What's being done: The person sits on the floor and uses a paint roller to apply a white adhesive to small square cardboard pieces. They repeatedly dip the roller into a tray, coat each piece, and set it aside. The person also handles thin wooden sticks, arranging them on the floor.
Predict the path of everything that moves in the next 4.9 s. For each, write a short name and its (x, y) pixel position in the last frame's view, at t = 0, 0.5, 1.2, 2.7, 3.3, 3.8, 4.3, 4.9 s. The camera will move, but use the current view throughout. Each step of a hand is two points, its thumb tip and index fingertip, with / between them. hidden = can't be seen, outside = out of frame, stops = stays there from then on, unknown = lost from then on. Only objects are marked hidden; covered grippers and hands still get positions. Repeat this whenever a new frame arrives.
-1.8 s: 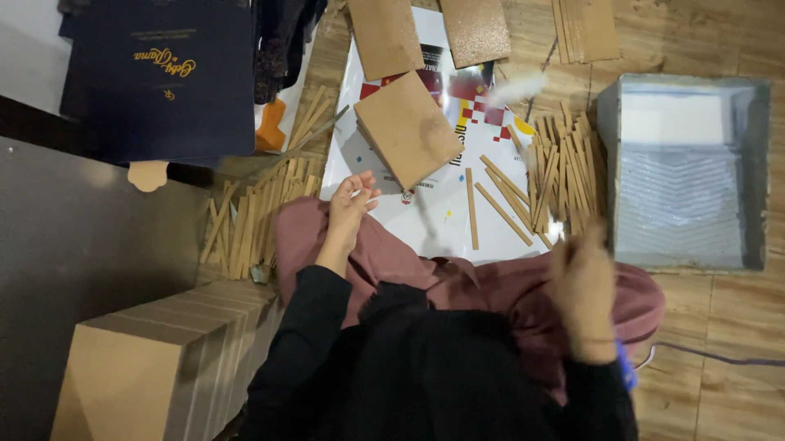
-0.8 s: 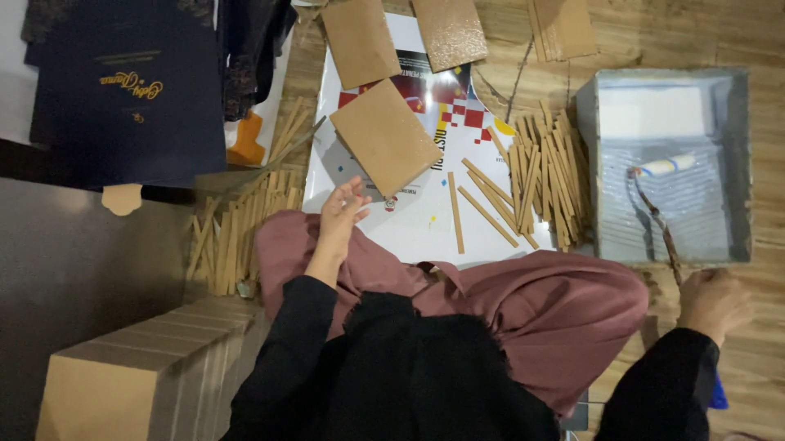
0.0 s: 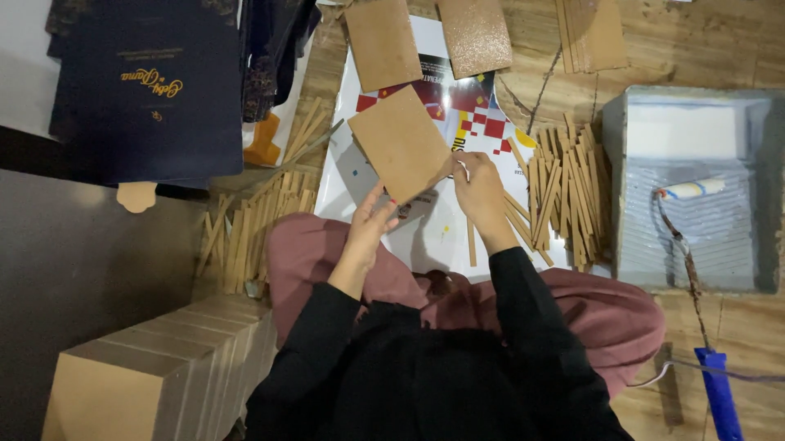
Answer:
paint roller with blue handle: (692, 277) (692, 277) (692, 277) (692, 277) (692, 277) (703, 287) (734, 275) (717, 247)
square brown cardboard piece: (401, 143) (400, 139) (510, 107) (474, 90) (478, 90) (485, 95) stops
left hand: (393, 202)/(382, 183) (372, 195)/(368, 178) (465, 152)/(463, 134) (458, 125)/(452, 113) (494, 110)/(476, 116) (354, 201)/(363, 188) stops
right hand: (459, 165)/(455, 155) (453, 170)/(454, 165) (595, 177)/(583, 170) (589, 156)/(580, 146) (606, 166)/(599, 158) (706, 309)/(730, 313) (737, 311)/(741, 278) (725, 283)/(719, 241)

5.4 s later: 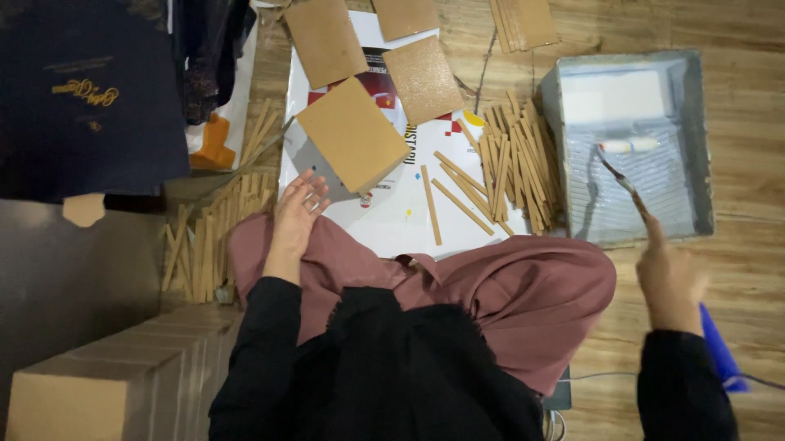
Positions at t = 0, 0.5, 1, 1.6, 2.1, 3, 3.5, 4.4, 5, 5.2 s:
paint roller with blue handle: (648, 218) (466, 182) (400, 192) (411, 211) (397, 178) (373, 181) (389, 207) (418, 246) (410, 205) (394, 176)
left hand: (309, 184)/(310, 171) (342, 183)/(341, 182) (350, 181)/(350, 183) (350, 182)/(349, 184) (352, 180)/(353, 181) (352, 186)/(352, 183) (353, 186)/(353, 183) (262, 187)/(282, 172) (351, 184)/(347, 177) (353, 184)/(350, 179)
right hand: (657, 257)/(650, 217) (491, 215)/(480, 206) (404, 242)/(401, 189) (446, 251)/(416, 218) (415, 211)/(400, 174) (395, 209)/(375, 173) (395, 246)/(396, 204) (458, 281)/(425, 248) (436, 243)/(421, 201) (417, 202)/(402, 168)

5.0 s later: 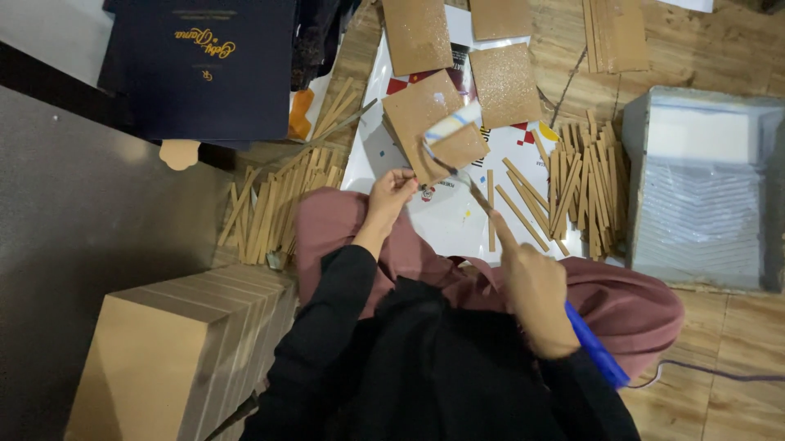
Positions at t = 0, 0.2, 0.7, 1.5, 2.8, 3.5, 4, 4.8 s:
paint roller with blue handle: (491, 214) (476, 182) (510, 238) (469, 227) (763, 203) (708, 285) (707, 292) (707, 292)
square brown cardboard piece: (434, 126) (434, 126) (434, 126) (434, 126) (433, 132) (435, 135) (420, 129) outside
left hand: (415, 181)/(411, 173) (415, 181)/(413, 176) (416, 182)/(414, 178) (327, 170)/(345, 152) (435, 190)/(405, 164) (425, 189)/(416, 182) (396, 185)/(392, 178) (392, 54)/(388, 45)
right hand: (505, 257)/(498, 213) (491, 212)/(481, 176) (523, 280)/(513, 235) (484, 261)/(469, 220) (748, 237)/(779, 206) (707, 310)/(721, 315) (597, 205)/(604, 190) (521, 217)/(517, 206)

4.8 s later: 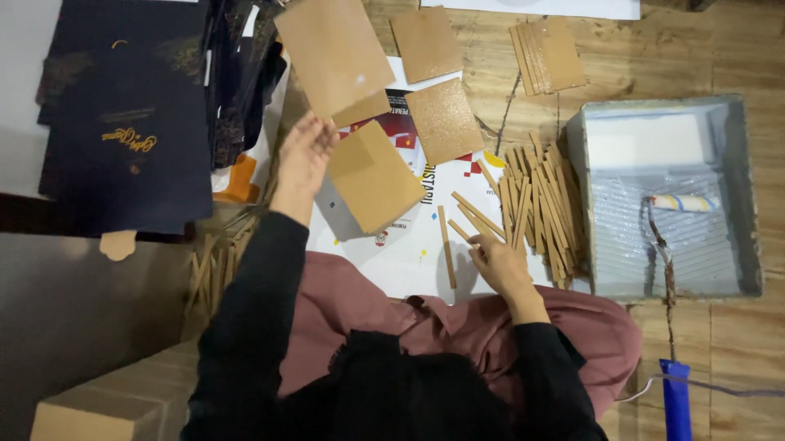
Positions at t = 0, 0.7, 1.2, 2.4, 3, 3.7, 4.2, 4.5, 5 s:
square brown cardboard piece: (334, 51) (340, 8) (349, 18) (349, 18) hidden hidden hidden hidden hidden
thin wooden stick: (446, 246) (446, 246) (446, 246) (446, 246) (446, 246) (464, 267) (445, 289) (445, 285) (440, 282)
thin wooden stick: (470, 241) (470, 241) (470, 241) (470, 241) (470, 241) (470, 241) (470, 241) (470, 241) (494, 276)
left hand: (319, 124)/(316, 115) (320, 50)/(315, 42) (292, 39)/(300, 33) (372, 258)/(352, 235) (422, 315)/(422, 313) (452, 334)/(451, 326) (445, 306)/(443, 303) (438, 304)/(442, 299) (432, 299)/(446, 297)
right hand: (472, 254)/(469, 243) (460, 264)/(454, 258) (465, 241)/(460, 234) (490, 276)/(489, 262) (500, 268)/(508, 266) (470, 295)/(474, 293) (446, 323)/(450, 319) (510, 295)/(510, 287) (505, 292)/(509, 286)

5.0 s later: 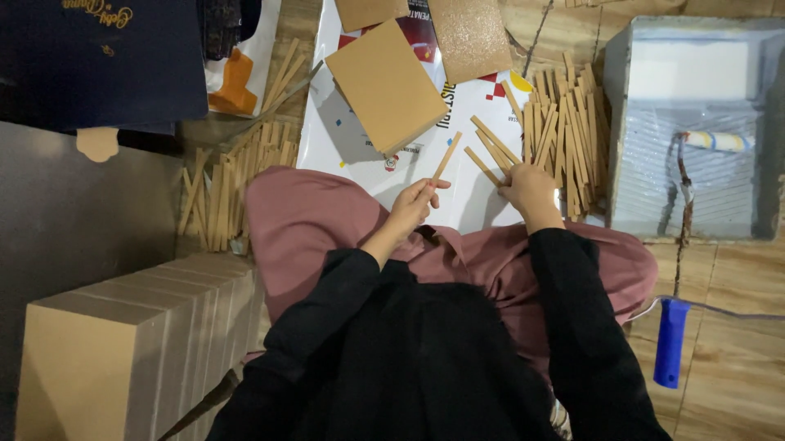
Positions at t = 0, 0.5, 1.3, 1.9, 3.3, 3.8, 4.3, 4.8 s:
thin wooden stick: (492, 176) (498, 153) (450, 170) (442, 180) stops
thin wooden stick: hidden hidden (521, 182) (521, 182) (521, 182) (521, 182) (521, 182) (507, 168)
left hand: (431, 185)/(445, 184) (431, 190)/(443, 179) (448, 205)/(444, 191) (446, 200)/(447, 205) (439, 179)/(448, 188) (441, 182)/(450, 189) (442, 192)/(447, 189) (438, 190)/(447, 181)
right hand: (502, 191)/(506, 186) (499, 173)/(505, 158) (442, 189)/(452, 193) (445, 178)/(442, 184) (441, 179)/(448, 180) (439, 181)/(447, 182) (442, 187)/(450, 189) (503, 174)/(514, 168)

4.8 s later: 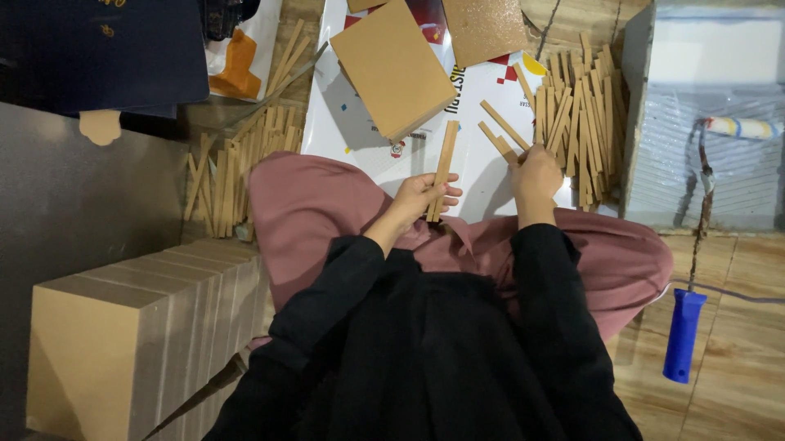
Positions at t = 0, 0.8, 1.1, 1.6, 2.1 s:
thin wooden stick: (503, 149) (492, 164) (491, 162) (476, 151) (455, 171)
thin wooden stick: (518, 163) (524, 136) (518, 131) stops
right hand: (513, 168)/(525, 162) (525, 152)/(526, 145) (512, 159)/(511, 155) (476, 159)/(482, 151) (452, 172)/(457, 169)

